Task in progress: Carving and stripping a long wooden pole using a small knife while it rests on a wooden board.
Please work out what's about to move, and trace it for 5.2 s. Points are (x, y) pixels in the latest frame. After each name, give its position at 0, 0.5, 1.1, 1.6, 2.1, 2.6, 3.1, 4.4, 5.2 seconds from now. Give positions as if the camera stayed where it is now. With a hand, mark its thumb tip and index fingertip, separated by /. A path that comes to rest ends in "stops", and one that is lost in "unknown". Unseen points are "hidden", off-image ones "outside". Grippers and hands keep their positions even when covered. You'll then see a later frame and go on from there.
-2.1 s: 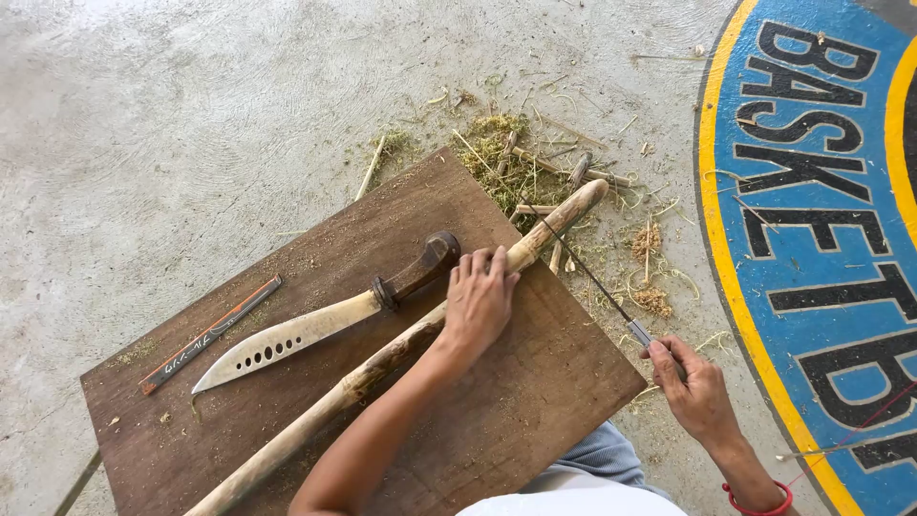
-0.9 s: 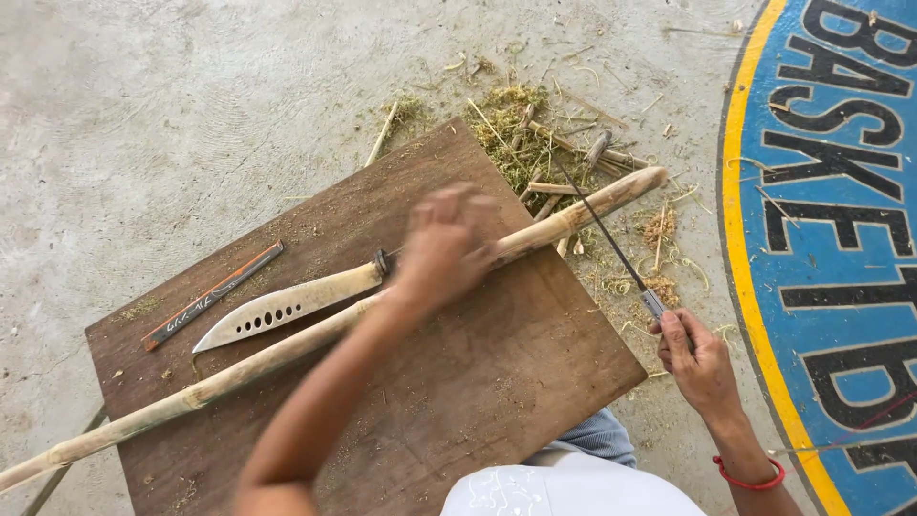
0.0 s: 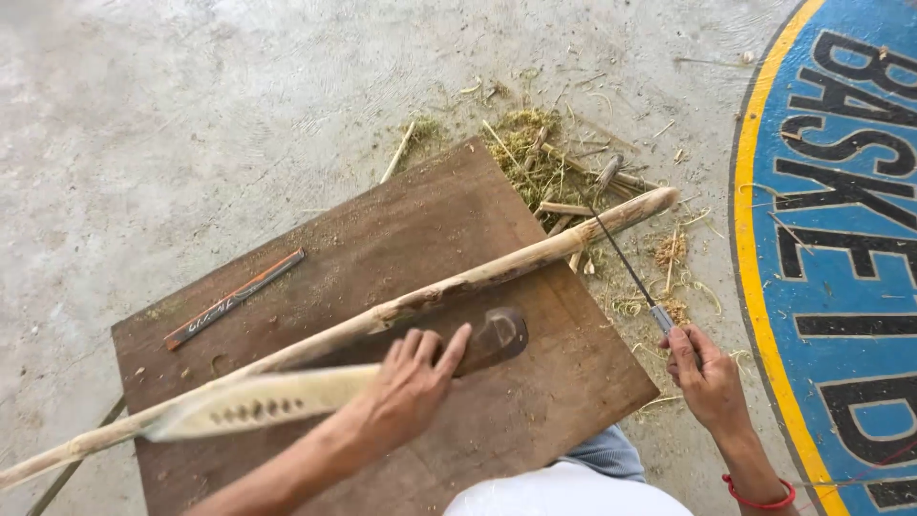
long wooden pole: (375, 318) (375, 318) (375, 318) (376, 294) (360, 291) (363, 268) (357, 258) stops
thin saw knife with grey handle: (640, 285) (639, 287) (636, 287) (624, 279) (611, 273) (598, 229) (607, 247) (605, 257) (611, 267)
machete with perforated blade: (355, 384) (376, 411) stops
flat black and orange blade sleeve: (235, 298) (234, 302) (204, 306) stops
left hand: (440, 381)/(460, 324) (302, 291)/(292, 261) (258, 291)/(258, 274) (390, 312)/(385, 279) (488, 261)/(480, 226) (556, 207)/(535, 187) (554, 202)/(535, 190) (547, 173)/(540, 205) (548, 172)/(542, 204)
right hand: (675, 334)/(663, 348) (674, 335)/(664, 349) (670, 339)/(659, 348) (657, 328)/(646, 342) (644, 324)/(634, 339) (625, 271)/(615, 292) (638, 296)/(625, 316) (636, 303)/(628, 327) (643, 316)/(634, 339)

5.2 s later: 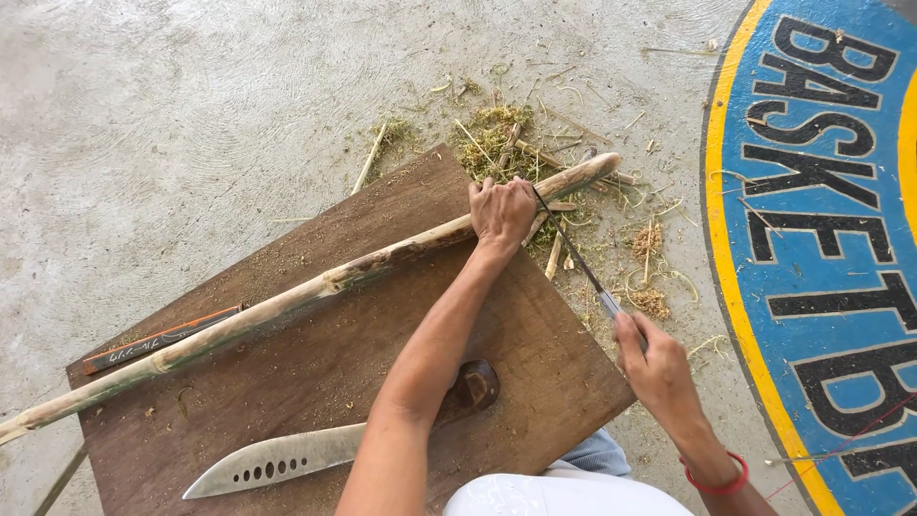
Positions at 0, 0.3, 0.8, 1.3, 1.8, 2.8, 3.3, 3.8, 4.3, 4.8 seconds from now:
thin saw knife with grey handle: (587, 272) (546, 206) (564, 237) (539, 198) (542, 201) (593, 287) (554, 226) (539, 198) (561, 235) (595, 280)
right hand: (622, 322)/(614, 344) (571, 245)/(569, 270) (588, 280)/(586, 301) (562, 233)/(561, 255) (566, 239)/(564, 259) (620, 330)/(619, 337) (578, 270)/(579, 292) (558, 237)/(560, 259) (586, 279)/(590, 295) (624, 327)/(626, 342)

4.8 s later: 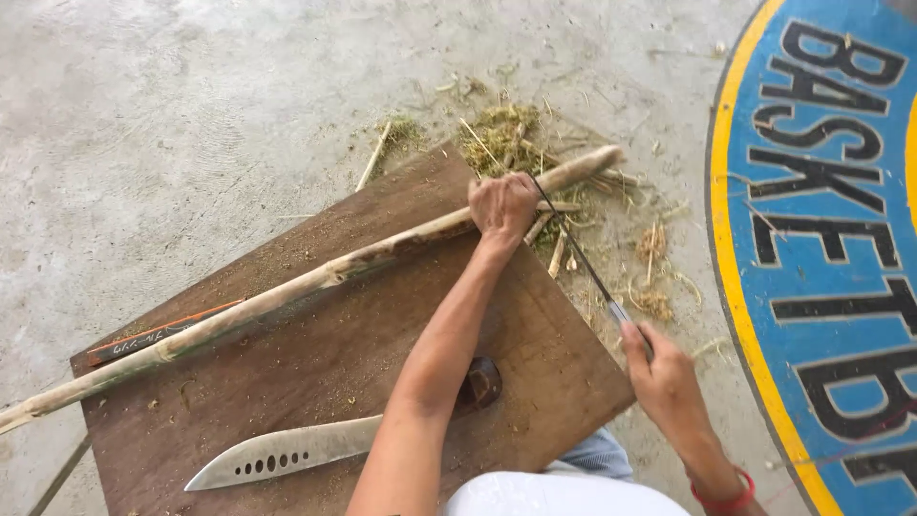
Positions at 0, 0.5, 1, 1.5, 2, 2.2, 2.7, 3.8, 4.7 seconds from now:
thin saw knife with grey handle: (598, 281) (587, 269) (557, 227) (541, 192) (542, 191) (558, 219) (539, 187) (547, 196) (581, 257)
right hand: (626, 328)/(628, 343) (614, 314)/(613, 322) (580, 266)/(583, 277) (559, 221)/(559, 232) (562, 224)/(564, 234) (583, 259)/(582, 273) (558, 219)/(559, 240) (566, 226)/(567, 240) (609, 304)/(607, 309)

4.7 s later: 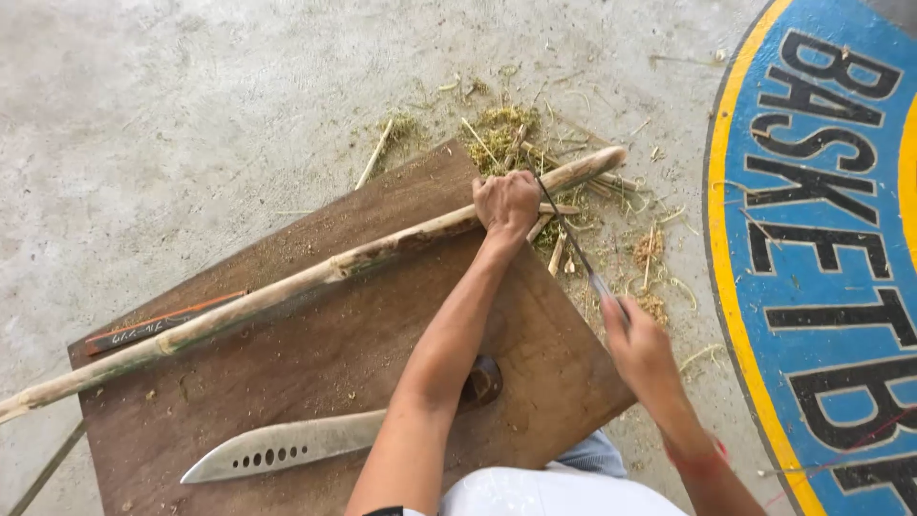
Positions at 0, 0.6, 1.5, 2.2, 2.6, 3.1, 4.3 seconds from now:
thin saw knife with grey handle: (582, 258) (574, 241) (579, 257) (547, 199) (596, 285) (584, 266) (558, 213)
right hand: (608, 305)/(606, 310) (596, 281)/(599, 289) (606, 300)/(604, 310) (561, 232)/(563, 252) (621, 329)/(620, 331) (607, 308)/(606, 314) (577, 248)/(579, 266)

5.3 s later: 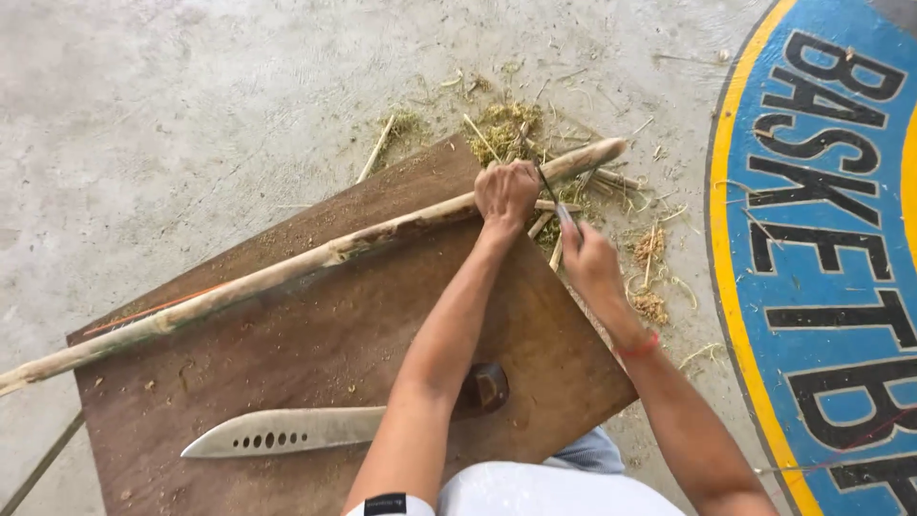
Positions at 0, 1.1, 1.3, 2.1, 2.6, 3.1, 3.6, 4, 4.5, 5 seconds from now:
thin saw knife with grey handle: (552, 193) (578, 244) (546, 188) (585, 259) (554, 199) (542, 178) (551, 198) (593, 269) (569, 228) (549, 190)
right hand: (567, 223)/(571, 242) (599, 280)/(597, 287) (563, 216)/(566, 234) (610, 304)/(608, 308) (574, 235)/(573, 249) (556, 215)/(558, 219) (571, 231)/(569, 241) (617, 307)/(613, 322) (594, 269)/(596, 282) (569, 216)/(566, 220)

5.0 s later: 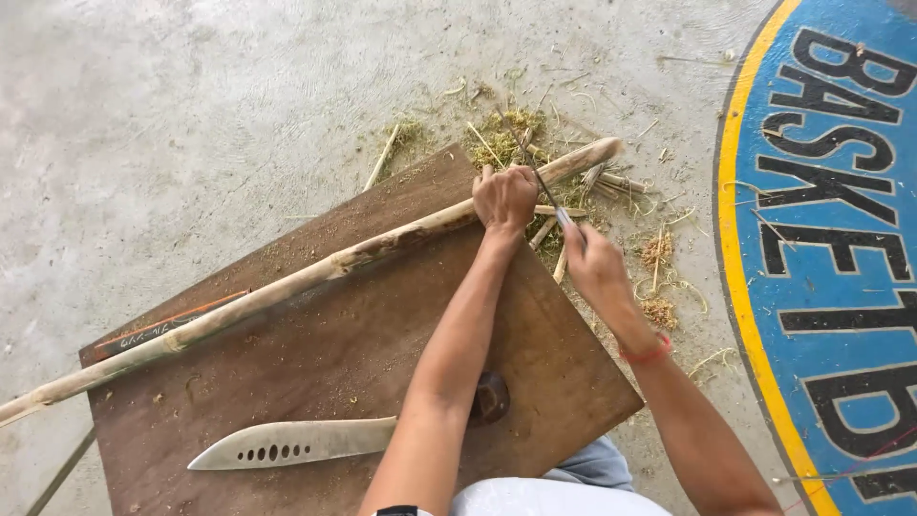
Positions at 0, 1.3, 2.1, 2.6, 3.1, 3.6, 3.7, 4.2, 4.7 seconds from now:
thin saw knife with grey handle: (550, 196) (556, 205) (579, 235) (556, 195) (582, 249) (599, 269) (583, 242) (555, 190) (548, 184)
right hand: (571, 222)/(568, 226) (575, 237)/(578, 250) (605, 276)/(603, 291) (573, 227)/(571, 247) (606, 287)/(610, 299) (622, 308)/(619, 323) (605, 278)/(605, 287) (574, 219)/(576, 240) (569, 212)/(565, 225)

